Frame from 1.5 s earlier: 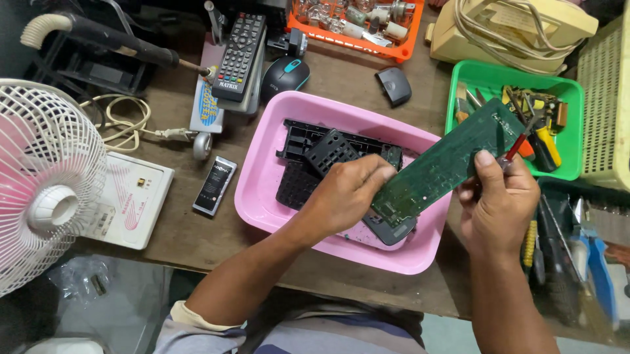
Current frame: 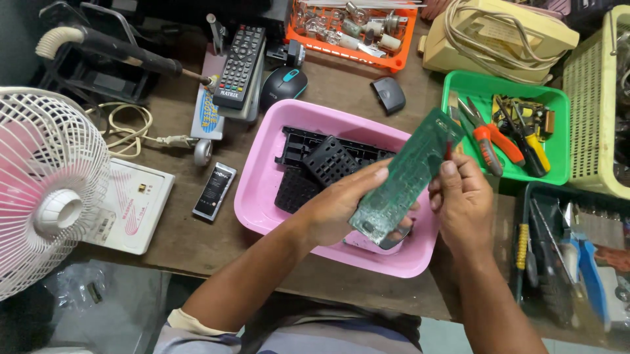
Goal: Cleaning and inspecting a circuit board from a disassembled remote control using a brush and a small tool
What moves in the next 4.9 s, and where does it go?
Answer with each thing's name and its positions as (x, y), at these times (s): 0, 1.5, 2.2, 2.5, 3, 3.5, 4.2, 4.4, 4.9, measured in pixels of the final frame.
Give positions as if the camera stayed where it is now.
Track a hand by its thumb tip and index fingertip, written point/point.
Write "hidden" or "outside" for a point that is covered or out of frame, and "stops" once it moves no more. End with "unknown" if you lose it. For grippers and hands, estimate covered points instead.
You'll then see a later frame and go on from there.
green circuit board: (407, 177) (367, 139) stops
small red-handled screwdriver: (449, 154) (385, 184) (381, 190) (380, 190) (379, 189) (381, 189) (377, 196) (378, 193) (379, 191)
left hand: (389, 175)/(407, 163) (346, 135)/(366, 153) stops
right hand: (449, 161)/(440, 169) (398, 195)/(387, 184) (396, 199)/(386, 191) stops

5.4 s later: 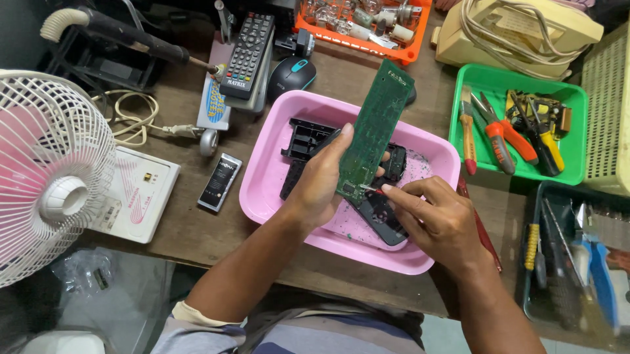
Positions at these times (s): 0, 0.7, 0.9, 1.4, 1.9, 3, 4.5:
green circuit board: (374, 132) (375, 132) (374, 132) (374, 131) (377, 131) (433, 161) (439, 156)
small red-handled screwdriver: (381, 192) (380, 188) (379, 190) (381, 192) (426, 176) (486, 160) (489, 160)
left hand: (353, 126)/(377, 144) (353, 127)/(379, 146) (355, 126)/(379, 147) (352, 127)/(377, 144) (354, 127)/(379, 145) (393, 174)/(397, 174) (399, 189)/(390, 183)
right hand: (399, 199)/(385, 190) (396, 198)/(383, 187) (394, 199)/(382, 189) (396, 202)/(383, 190) (418, 178)/(417, 162) (458, 160)/(464, 166) (457, 159)/(464, 164)

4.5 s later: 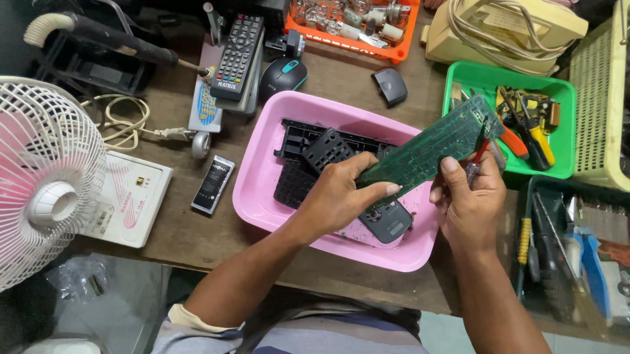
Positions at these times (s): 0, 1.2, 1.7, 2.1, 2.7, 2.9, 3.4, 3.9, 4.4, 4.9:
green circuit board: (429, 152) (405, 168) (406, 168) (377, 141) stops
small red-handled screwdriver: (478, 155) (458, 163) (456, 157) (416, 170) (394, 168) (393, 168) stops
left hand: (391, 186)/(382, 180) (350, 131)/(371, 147) (382, 157)/(404, 172) (359, 137)/(378, 140) (356, 135)/(372, 136) (357, 135)/(374, 137) (356, 136)/(373, 137) (357, 137)/(373, 136) (357, 138)/(374, 138) (360, 139)/(378, 142)
right hand: (448, 155)/(455, 160) (429, 171)/(434, 173) (439, 166)/(435, 171) (415, 175)/(412, 151) (410, 180)/(396, 171) (411, 179)/(394, 171) (406, 183)/(388, 175) stops

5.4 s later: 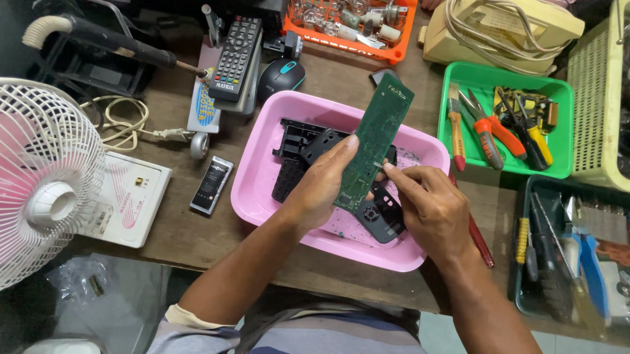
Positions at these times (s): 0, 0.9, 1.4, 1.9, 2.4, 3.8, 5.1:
green circuit board: (374, 143) (375, 142) (374, 140) (375, 143) (383, 150) (387, 154) (389, 155)
small red-handled screwdriver: (387, 168) (397, 204) (394, 201) (395, 199) (406, 172) (398, 175) (397, 175)
left hand: (358, 141)/(375, 144) (360, 140)/(379, 141) (359, 141)/(377, 142) (360, 143)/(377, 141) (369, 147)/(387, 151) (372, 154)/(390, 150) (374, 157)/(390, 148)
right hand: (403, 180)/(387, 171) (388, 198)/(380, 171) (395, 199)/(384, 156) (398, 193)/(389, 159) (406, 175)/(406, 165) (399, 179)/(397, 171) (397, 179)/(395, 172)

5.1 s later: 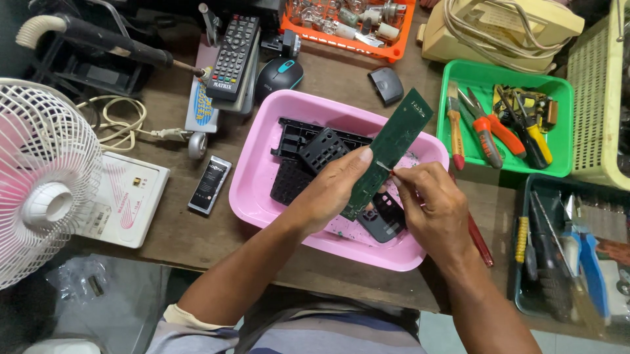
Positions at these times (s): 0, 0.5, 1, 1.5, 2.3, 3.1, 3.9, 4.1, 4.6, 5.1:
green circuit board: (387, 154) (387, 155) (388, 155) (383, 150) (307, 96) (254, 102) (377, 181) (381, 189) (448, 197) (458, 198)
small red-handled screwdriver: (395, 174) (395, 172) (393, 174) (399, 171) hidden (454, 246) stops
red toothbrush: (474, 227) (474, 227) (474, 227) (474, 227) (474, 227) (435, 210) (277, 253) (366, 232) (519, 206) (524, 209)
black rubber keypad: (291, 183) (291, 183) (291, 183) (291, 183) (291, 183) (291, 183) (291, 183) (291, 183) (303, 188) (283, 176)
left hand: (371, 156)/(388, 147) (370, 156)/(388, 146) (371, 155)/(389, 150) (371, 149)/(389, 145) (307, 117)/(330, 106) (227, 108)/(284, 98) (355, 164)/(384, 193) (357, 173)/(384, 208) (316, 170)/(304, 148) (278, 175)/(270, 144)
right hand: (395, 178)/(393, 171) (395, 177)/(394, 170) (395, 178)/(393, 172) (400, 176)/(397, 169) (453, 222)/(454, 219) (470, 214)/(475, 202) (416, 231)/(405, 206) (427, 228)/(439, 218) (503, 191)/(527, 192) (513, 195)/(538, 193)

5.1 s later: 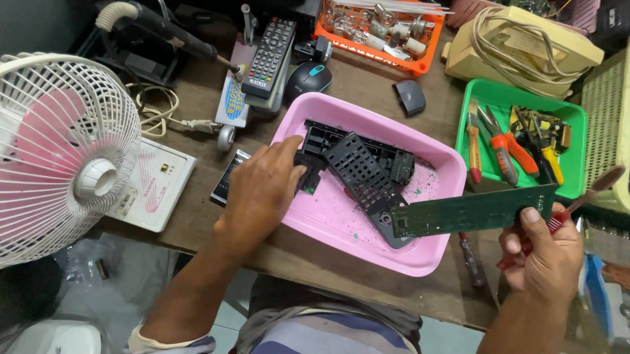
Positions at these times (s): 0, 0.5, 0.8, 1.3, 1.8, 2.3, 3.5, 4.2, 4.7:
green circuit board: (474, 210) (458, 211) (455, 213) (454, 215) (437, 214) (402, 166) (399, 203) (402, 189) (400, 193)
red toothbrush: (563, 216) (549, 211) (545, 211) (542, 210) (523, 197) (531, 121) (527, 75) (611, 159) outside
black rubber keypad: (307, 174) (289, 173) (282, 173) (262, 166) stops
black and silver phone battery: (227, 178) (227, 178) (227, 178) (227, 178) (227, 178) (227, 178) (227, 178) (227, 182) (216, 203)
left hand: (304, 173)/(300, 142) (281, 161)/(288, 138) (265, 171)/(287, 157) (214, 133)/(234, 122) (389, 203)/(400, 203) (398, 139)/(419, 160) (396, 182)/(406, 205) (229, 199)/(207, 175) (219, 221)/(199, 205)
right hand: (528, 211)/(552, 211) (513, 209)/(529, 209) (511, 210)/(524, 211) (509, 210)/(519, 210) (491, 202)/(505, 201) (489, 168)/(469, 158) (444, 181)/(442, 171) (469, 170)/(468, 175) (459, 176)/(455, 176)

